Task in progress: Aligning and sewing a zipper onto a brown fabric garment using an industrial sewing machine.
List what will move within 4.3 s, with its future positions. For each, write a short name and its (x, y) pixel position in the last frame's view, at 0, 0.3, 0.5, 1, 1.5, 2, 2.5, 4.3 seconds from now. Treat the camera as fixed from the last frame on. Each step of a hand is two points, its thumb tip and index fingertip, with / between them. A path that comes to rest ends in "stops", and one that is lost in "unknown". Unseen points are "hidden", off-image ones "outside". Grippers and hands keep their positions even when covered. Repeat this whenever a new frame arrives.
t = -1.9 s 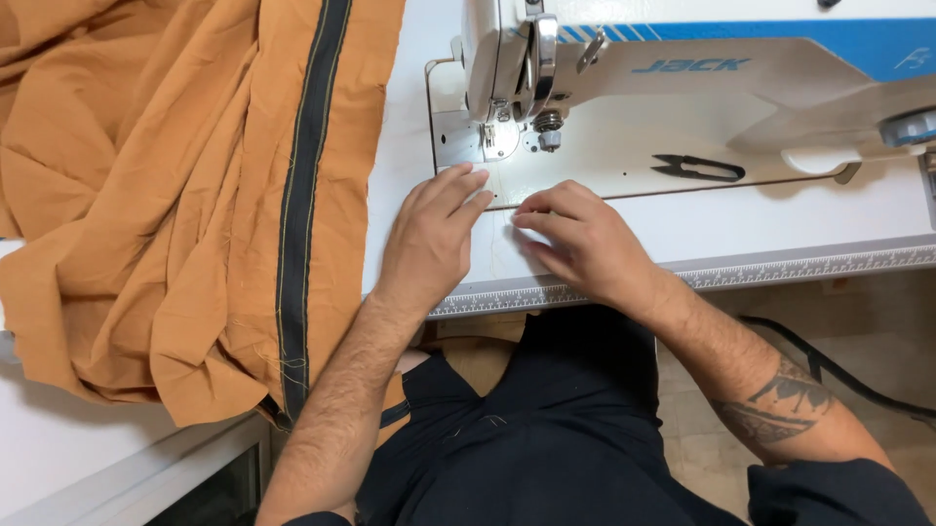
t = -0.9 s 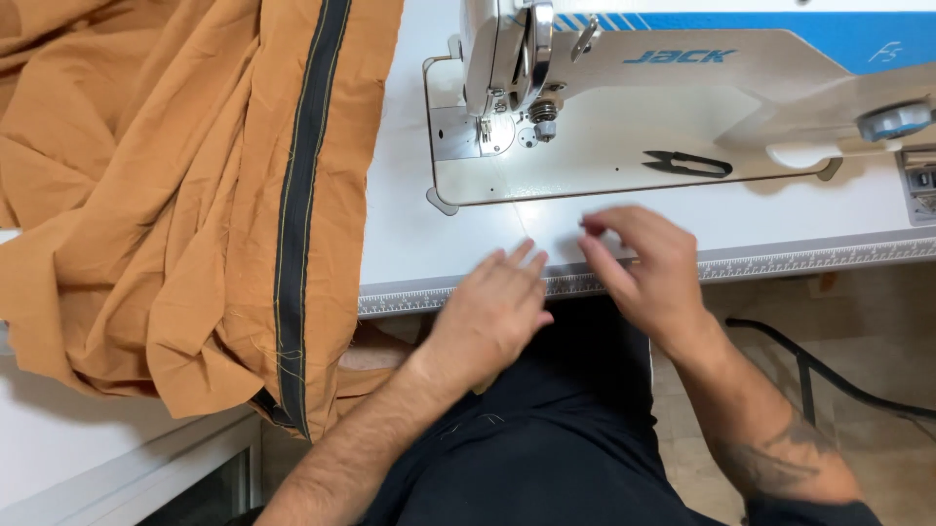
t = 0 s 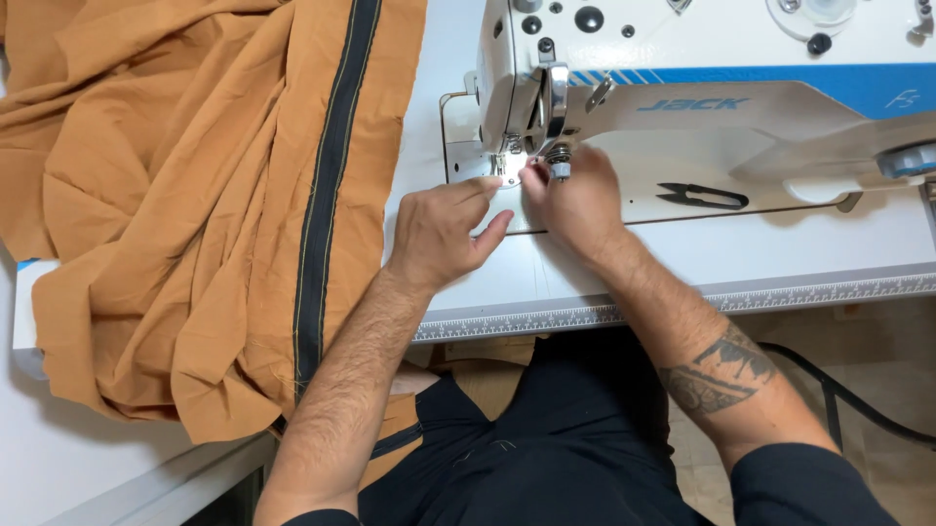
brown fabric garment with black zipper: (219, 205) (219, 205) (219, 205) (219, 205) (225, 216) (253, 209) (272, 213) (297, 207)
thin yellow sewing thread: (524, 183) (546, 181) hidden hidden hidden hidden hidden (591, 258)
left hand: (516, 205)/(475, 229) (493, 210)/(455, 234) (490, 218)/(461, 240) (467, 199)/(443, 210) (433, 150)/(429, 101) (462, 184)/(464, 134) (508, 195)/(486, 123) (502, 203)/(487, 141)
right hand: (523, 166)/(541, 174) (576, 163)/(566, 186) (585, 150)/(582, 174) (577, 132)/(586, 154) (466, 297)/(450, 264) (471, 321)/(457, 288) (492, 321)/(484, 289) unknown

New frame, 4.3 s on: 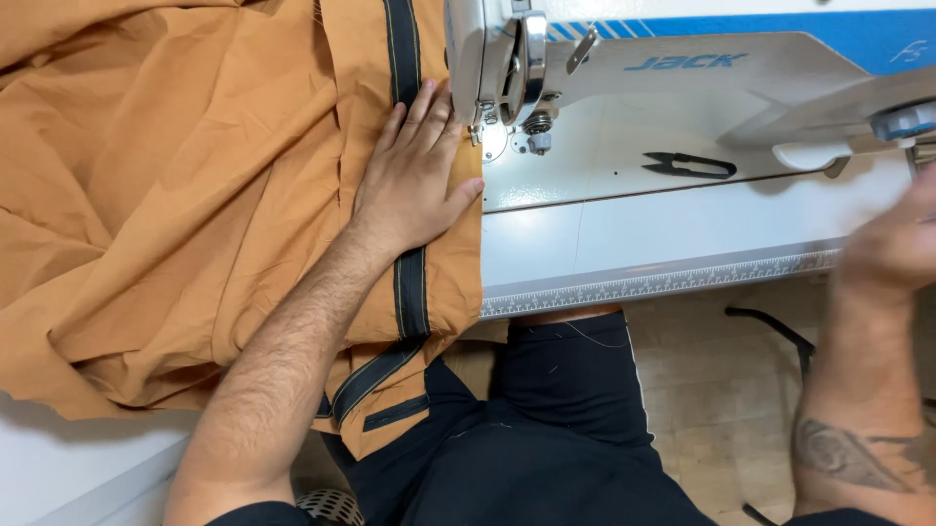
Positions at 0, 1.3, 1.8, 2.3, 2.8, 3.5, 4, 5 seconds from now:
brown fabric garment with black zipper: (256, 190) (274, 209) (274, 208) (277, 205) (297, 201) (282, 202) stops
white sewing machine reverse lever: (807, 153) (801, 156) (789, 162) (805, 156) stops
left hand: (485, 179)/(466, 111) (490, 171)/(456, 86) (492, 182)/(465, 113) (494, 166)/(460, 94) (441, 221)/(381, 158) (341, 210)/(350, 200) (341, 218)/(354, 201) (349, 223)/(364, 209)

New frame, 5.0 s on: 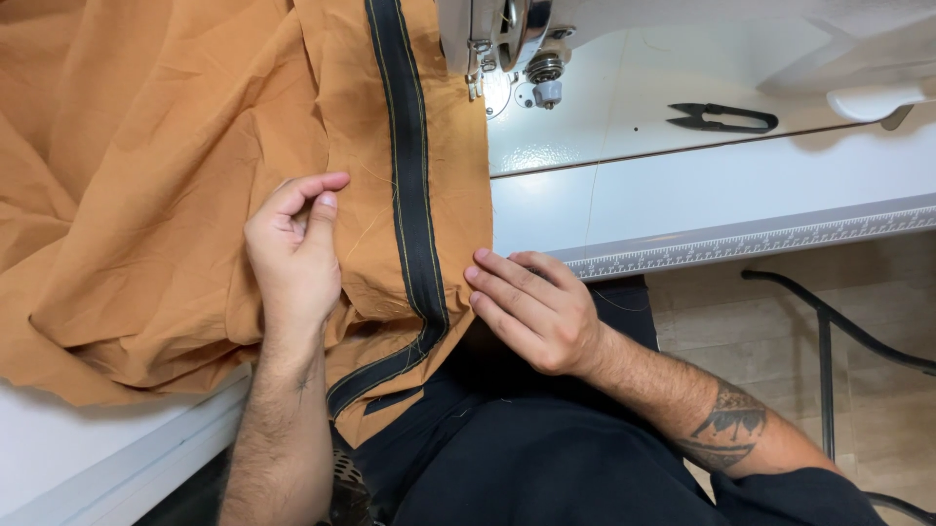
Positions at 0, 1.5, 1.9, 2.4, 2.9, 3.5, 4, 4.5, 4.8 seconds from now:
brown fabric garment with black zipper: (252, 178) (237, 170) (253, 192) (255, 195) (264, 197) (276, 191) (275, 192) (267, 186) (261, 176)
left hand: (330, 194)/(345, 177) (343, 152)/(328, 118) (393, 316)/(386, 318) (439, 357)/(413, 333) (460, 366)/(459, 370) (388, 313)/(378, 291) (464, 223)/(426, 127) (456, 224)/(423, 125) (453, 208)/(420, 107)
right hand: (475, 307)/(468, 303) (495, 261)/(485, 249) (491, 338)/(476, 311) (504, 324)/(487, 312) (486, 324)/(487, 317) (507, 325)/(516, 334) (518, 323)/(530, 322) (504, 309)/(500, 281) (501, 303)/(498, 269)

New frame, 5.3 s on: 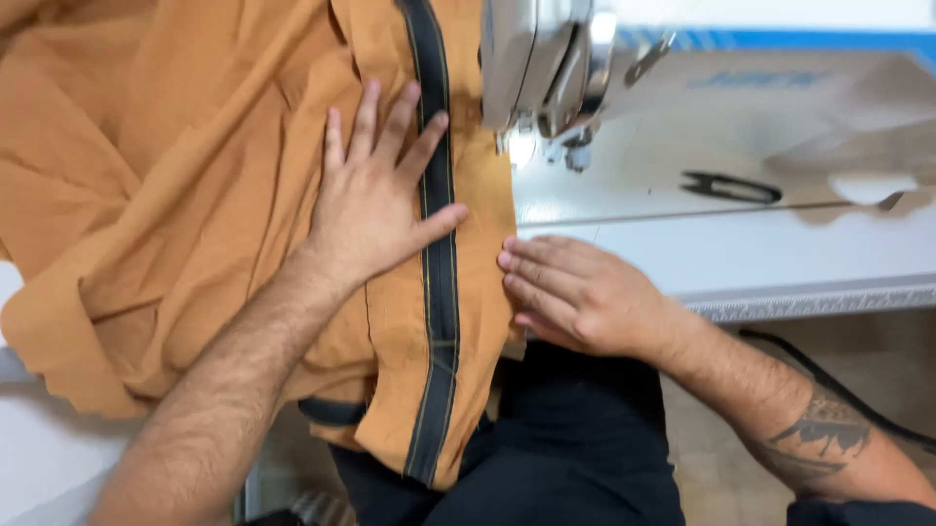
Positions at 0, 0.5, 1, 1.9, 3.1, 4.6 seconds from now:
brown fabric garment with black zipper: (271, 190) (218, 191) (237, 221) (259, 186) (294, 203) (272, 180)
left hand: (467, 211)/(443, 110) (456, 177)/(432, 82) (455, 170)/(420, 74) (413, 219)/(372, 149) (483, 285)/(465, 193) (474, 214)/(455, 116)
right hand: (511, 313)/(502, 271) (493, 277)/(484, 246) (492, 361)/(490, 341) (497, 391)/(498, 366) (488, 390)/(491, 407) (506, 285)/(492, 252)

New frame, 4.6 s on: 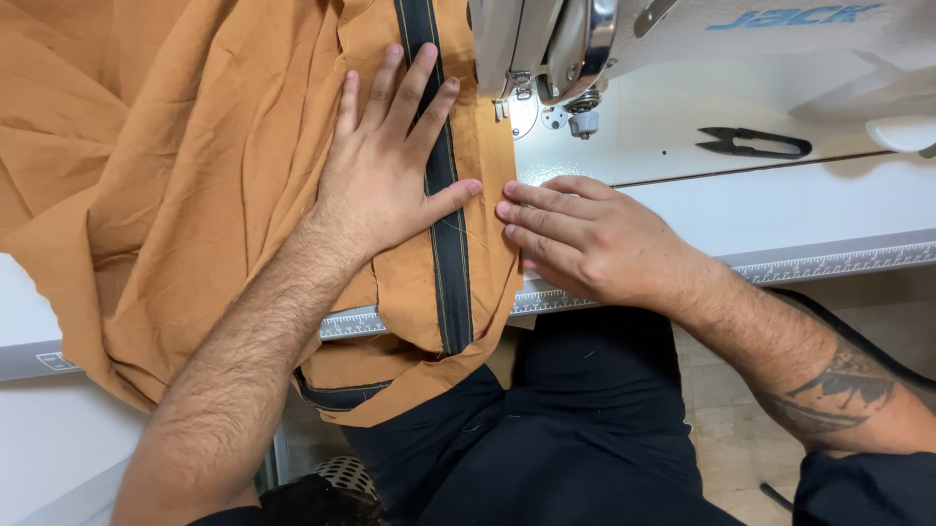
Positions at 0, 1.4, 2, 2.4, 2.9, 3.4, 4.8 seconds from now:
brown fabric garment with black zipper: (263, 161) (294, 176) (290, 181) (286, 179) (272, 169) (264, 151) (277, 152)
left hand: (480, 186)/(455, 80) (414, 295)/(417, 271) (444, 273)/(433, 217) (465, 262)/(447, 170) (456, 212)/(435, 121) (447, 164)/(426, 76) (506, 171)/(468, 94)
right hand: (518, 261)/(502, 227) (515, 275)/(505, 264) (538, 288)/(527, 274) (531, 272)/(526, 262) (522, 224)/(516, 212) (526, 202)/(520, 178) (548, 233)/(546, 212)

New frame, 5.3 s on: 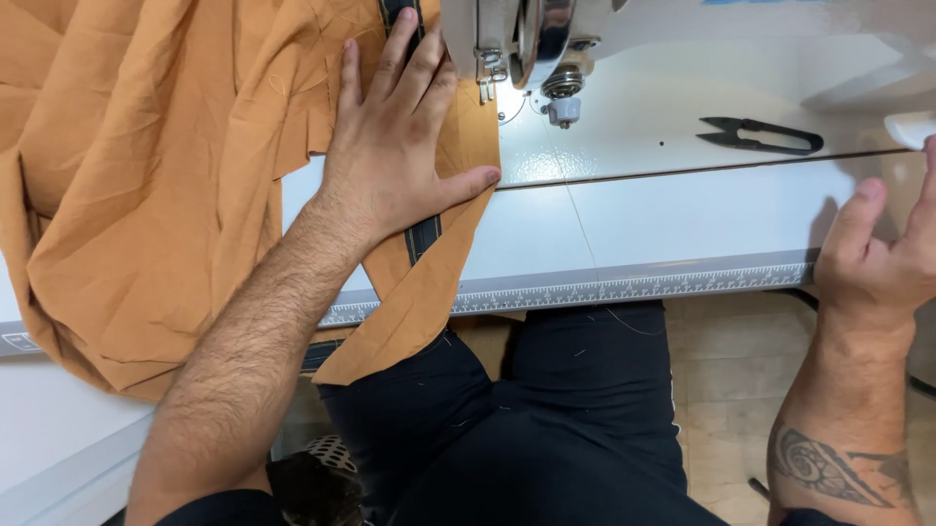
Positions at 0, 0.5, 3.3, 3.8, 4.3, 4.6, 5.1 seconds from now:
brown fabric garment with black zipper: (234, 143) (231, 142) (228, 145) (226, 143) (162, 137) (162, 137) (172, 152)
white sewing machine reverse lever: (914, 133) (908, 129) hidden hidden (932, 178) (932, 178) hidden
left hand: (498, 175)/(451, 69) (496, 141)/(445, 14) (492, 152)/(446, 13) (480, 136)/(442, 12) (245, 297)/(183, 250) (149, 291)/(167, 299) outside

